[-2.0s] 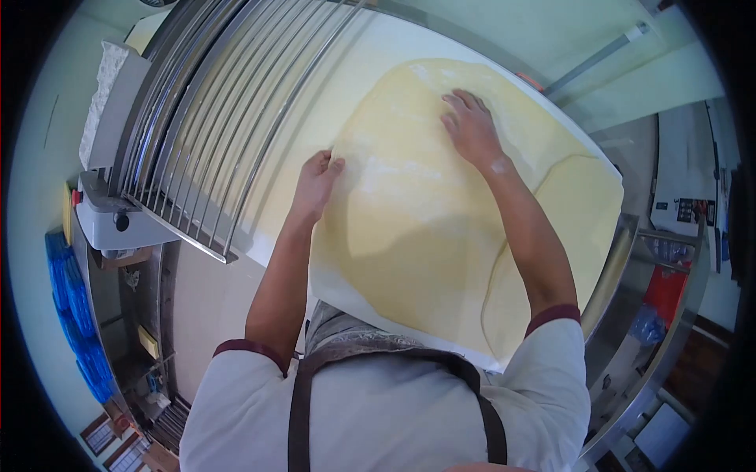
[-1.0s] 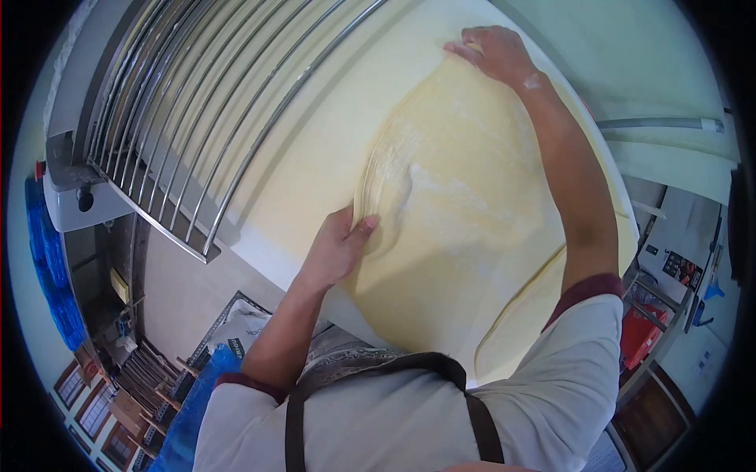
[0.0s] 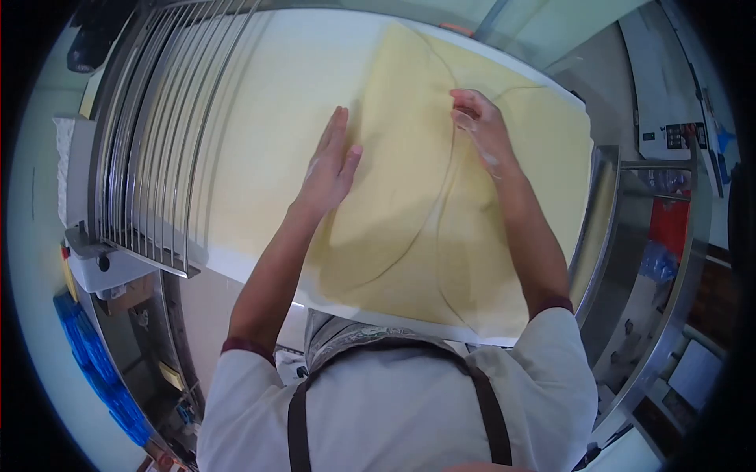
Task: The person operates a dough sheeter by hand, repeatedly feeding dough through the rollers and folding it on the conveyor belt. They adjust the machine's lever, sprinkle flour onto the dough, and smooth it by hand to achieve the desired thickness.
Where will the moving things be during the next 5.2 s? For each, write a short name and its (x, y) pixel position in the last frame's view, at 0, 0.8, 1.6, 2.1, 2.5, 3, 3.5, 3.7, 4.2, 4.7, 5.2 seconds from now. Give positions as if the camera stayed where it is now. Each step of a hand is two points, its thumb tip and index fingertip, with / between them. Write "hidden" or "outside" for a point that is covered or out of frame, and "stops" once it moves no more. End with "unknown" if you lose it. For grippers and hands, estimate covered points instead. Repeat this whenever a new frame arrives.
large yellow dough sheet: (449, 195) (453, 203) (466, 198) (466, 201) (467, 204) (471, 204) (471, 202) (467, 198) (467, 191) (471, 190) (465, 210)
left hand: (362, 149)/(346, 113) (393, 154)/(382, 118) (530, 118)/(529, 86) unknown
right hand: (452, 113)/(452, 94) (450, 162)/(446, 147) (534, 328)/(548, 323) unknown

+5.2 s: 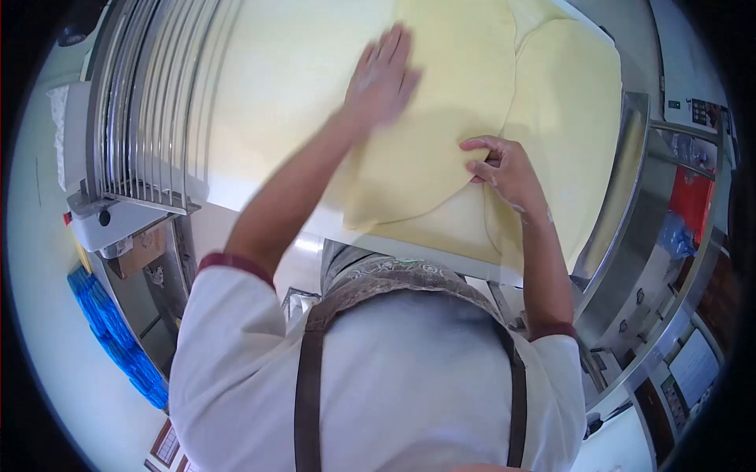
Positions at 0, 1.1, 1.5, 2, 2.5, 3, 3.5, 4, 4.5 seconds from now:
large yellow dough sheet: (490, 130) (472, 96) (461, 106) (492, 118) (475, 113) (425, 90) (439, 81) (524, 138) (555, 167)
left hand: (416, 67)/(403, 29) (376, 243)/(360, 180) (130, 262)/(111, 239) (63, 199)/(65, 194) (59, 202)/(61, 190) (62, 195)/(59, 192) (98, 180)/(76, 171) (532, 287)/(560, 265) (566, 266)/(562, 259)
right hand: (470, 163)/(467, 150) outside (361, 155)/(380, 112) (442, 182)/(489, 182) (404, 154)/(454, 153) (387, 138)/(438, 124) (571, 171)/(601, 165) (559, 287)/(578, 272) (554, 288)/(593, 279)

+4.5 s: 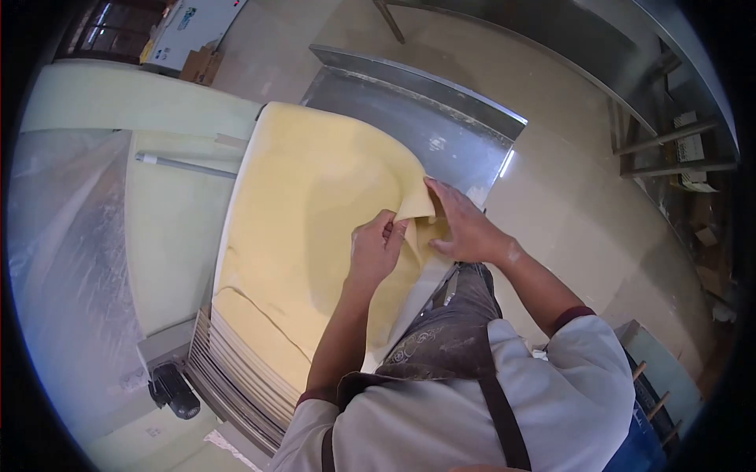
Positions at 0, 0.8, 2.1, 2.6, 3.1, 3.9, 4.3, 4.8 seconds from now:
large yellow dough sheet: (319, 230) (305, 224) (314, 200) (291, 193) (312, 198) (238, 323) (243, 354) (283, 330)
left hand: (403, 223)/(397, 226) (425, 189)/(399, 155) (277, 106)/(270, 106) (242, 121)/(248, 117) (272, 101)/(272, 109) (166, 235)/(182, 228) (190, 296)/(197, 290) (221, 314)/(216, 310)
right hand: (437, 231)/(431, 176) (473, 176)/(468, 159) (427, 185)/(432, 166) (412, 227)/(412, 216) (436, 189)/(439, 179) (305, 395)/(285, 385) (289, 417)/(272, 409) (282, 351)/(269, 340)

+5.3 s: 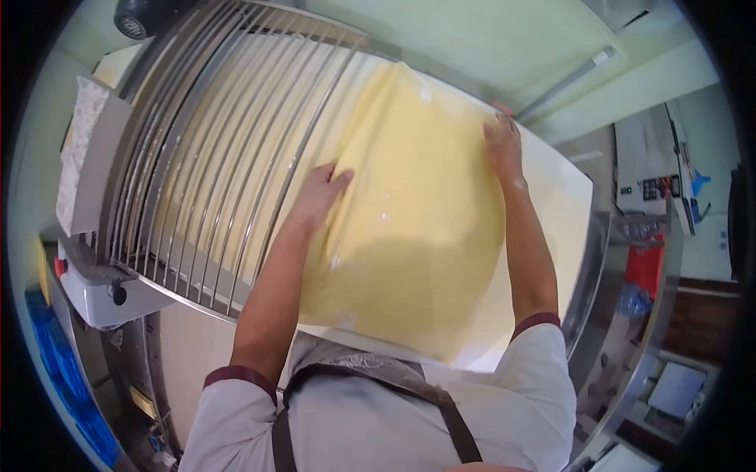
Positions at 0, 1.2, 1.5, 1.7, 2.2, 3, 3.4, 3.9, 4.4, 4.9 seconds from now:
large yellow dough sheet: (408, 212) (407, 186) (419, 190) (421, 199) (409, 258) (410, 274) (424, 275) (412, 284) (402, 275) (389, 261)
left hand: (353, 174)/(355, 174) (386, 109)/(366, 97) (409, 113)/(385, 81) (407, 112)/(385, 80) (335, 227)/(322, 195) (413, 343)/(419, 340) (428, 339)/(432, 333) (431, 343)/(432, 331) (360, 325)/(368, 318) (298, 330)/(299, 328)
right hand: (484, 128)/(497, 115) (370, 49)/(377, 52) (431, 75)/(437, 61) (478, 146)/(491, 121) (437, 236)/(453, 199) (427, 354)/(437, 339) (458, 342)/(473, 325) (456, 357)/(467, 339) (468, 357)/(478, 342) (337, 296)/(346, 252)

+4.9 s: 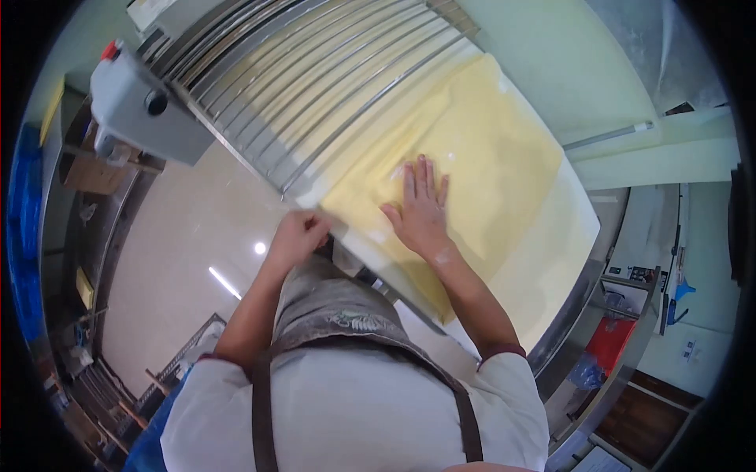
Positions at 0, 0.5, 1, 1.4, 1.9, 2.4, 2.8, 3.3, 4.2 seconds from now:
large yellow dough sheet: (455, 183) (440, 153) (454, 151) (427, 180) (411, 191) (467, 179) (468, 182) (478, 174) (452, 162)
left hand: (336, 219)/(333, 222) (376, 160)/(378, 126) (351, 221)/(355, 170) (340, 224)/(357, 184) (345, 211)/(365, 189) (334, 207)/(359, 188) (328, 219)/(331, 174) (357, 202)/(357, 184) (364, 189)/(348, 185)
right hand: (388, 202)/(417, 164) (460, 54)/(487, 52) (394, 171)/(407, 131) outside outside (562, 314)/(555, 318) (459, 312)/(463, 310) (431, 259)/(461, 235) (487, 64)/(483, 60)

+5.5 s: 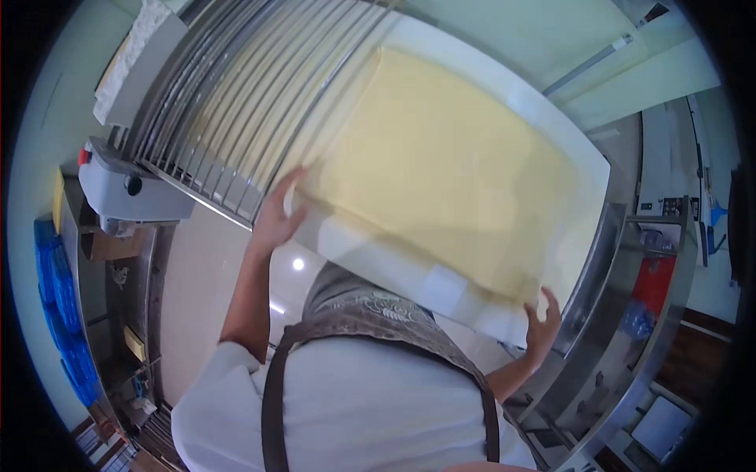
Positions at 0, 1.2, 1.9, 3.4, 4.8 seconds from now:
large yellow dough sheet: (437, 177) (472, 193) (474, 187) (441, 143) (491, 203)
left hand: (309, 201)/(303, 168) (364, 154)/(344, 127) (504, 304)/(529, 273) (391, 74)/(375, 53) (510, 305)/(533, 273)
right hand: (528, 305)/(545, 289) (539, 275)/(548, 275) (537, 290)/(540, 298) (392, 85)/(414, 58) (523, 314)/(540, 296)

